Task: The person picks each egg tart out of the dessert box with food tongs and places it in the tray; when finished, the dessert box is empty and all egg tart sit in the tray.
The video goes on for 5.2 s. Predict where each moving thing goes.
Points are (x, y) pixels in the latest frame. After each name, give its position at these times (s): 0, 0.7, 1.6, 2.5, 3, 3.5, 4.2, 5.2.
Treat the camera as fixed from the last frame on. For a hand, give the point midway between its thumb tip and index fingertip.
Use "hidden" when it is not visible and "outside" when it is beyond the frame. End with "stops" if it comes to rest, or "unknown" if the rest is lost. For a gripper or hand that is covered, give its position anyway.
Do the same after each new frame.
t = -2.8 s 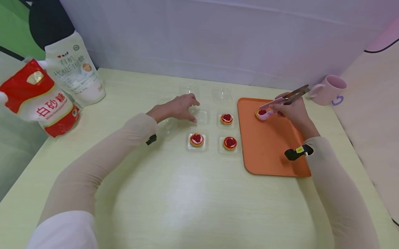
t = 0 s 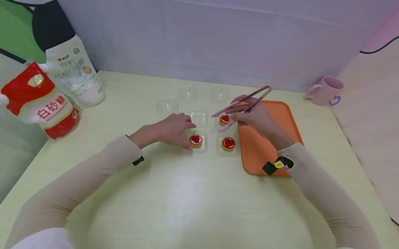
metal food tongs with pink tips: (243, 107) (221, 119) (212, 121) (209, 121) (209, 121) (209, 121) (215, 116) (280, 92)
egg tart with red topping: (196, 140) (196, 140) (196, 140) (195, 140) (194, 140) (194, 140) (198, 135) (253, 105)
right hand: (225, 110) (206, 123) (197, 128) (195, 128) (194, 130) (194, 131) (199, 125) (260, 96)

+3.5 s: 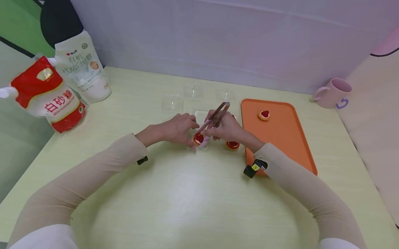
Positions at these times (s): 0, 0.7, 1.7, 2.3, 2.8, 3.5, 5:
metal food tongs with pink tips: (214, 120) (220, 116) (287, 93) (305, 99) (307, 105) (307, 104) (282, 103)
egg tart with red topping: (199, 139) (203, 134) (259, 105) (281, 109) (283, 116) (283, 117) hidden
left hand: (192, 138) (192, 139) (191, 139) (192, 139) (192, 139) (192, 139) (212, 136)
right hand: (199, 129) (204, 124) (267, 97) (287, 102) (289, 107) (290, 107) (262, 107)

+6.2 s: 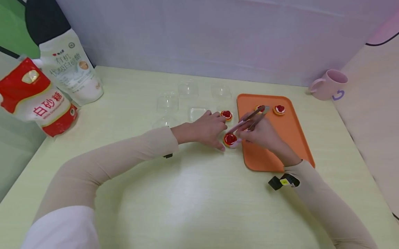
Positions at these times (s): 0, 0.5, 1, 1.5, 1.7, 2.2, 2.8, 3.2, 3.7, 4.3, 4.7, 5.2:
metal food tongs with pink tips: (248, 124) (248, 124) (249, 126) (282, 109) (302, 105) (308, 110) (308, 112) (310, 110) (313, 106) (290, 96) (269, 95) (250, 96)
egg tart with red topping: (230, 140) (231, 140) (231, 140) (253, 121) (271, 114) (282, 121) stops
left hand: (219, 142) (219, 142) (219, 142) (219, 142) (219, 142) (219, 142) (217, 143) (218, 143) (219, 141) (221, 127) (215, 112) (219, 114)
right hand: (233, 129) (232, 130) (233, 131) (260, 114) (279, 108) (289, 112) (289, 113) (291, 112) (289, 108) (269, 99) (252, 99) (235, 100)

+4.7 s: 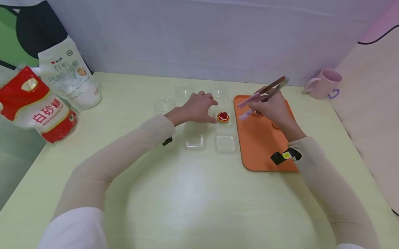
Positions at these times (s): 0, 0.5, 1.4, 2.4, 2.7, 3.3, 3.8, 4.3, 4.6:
metal food tongs with pink tips: (264, 95) (245, 97) (237, 101) (271, 92) (280, 103) (280, 107) (288, 101) (288, 99) (293, 98)
egg tart with red topping: (223, 118) (223, 118) (223, 116) (250, 108) (260, 117) (259, 122) stops
right hand: (247, 100) (231, 102) (223, 106) (252, 97) (263, 106) (263, 112) (268, 101) (277, 91) (283, 91)

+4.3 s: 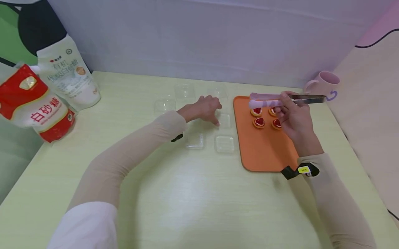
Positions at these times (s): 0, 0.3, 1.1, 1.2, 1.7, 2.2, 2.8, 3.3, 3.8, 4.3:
metal food tongs with pink tips: (288, 100) (292, 99) (287, 89) (284, 88) (289, 94) (305, 103) (312, 123) (308, 130) (309, 128) (311, 128)
right hand: (277, 92) (283, 92) (299, 86) (285, 91) (282, 94) (296, 101) (302, 120) (300, 128) (303, 125) (311, 118)

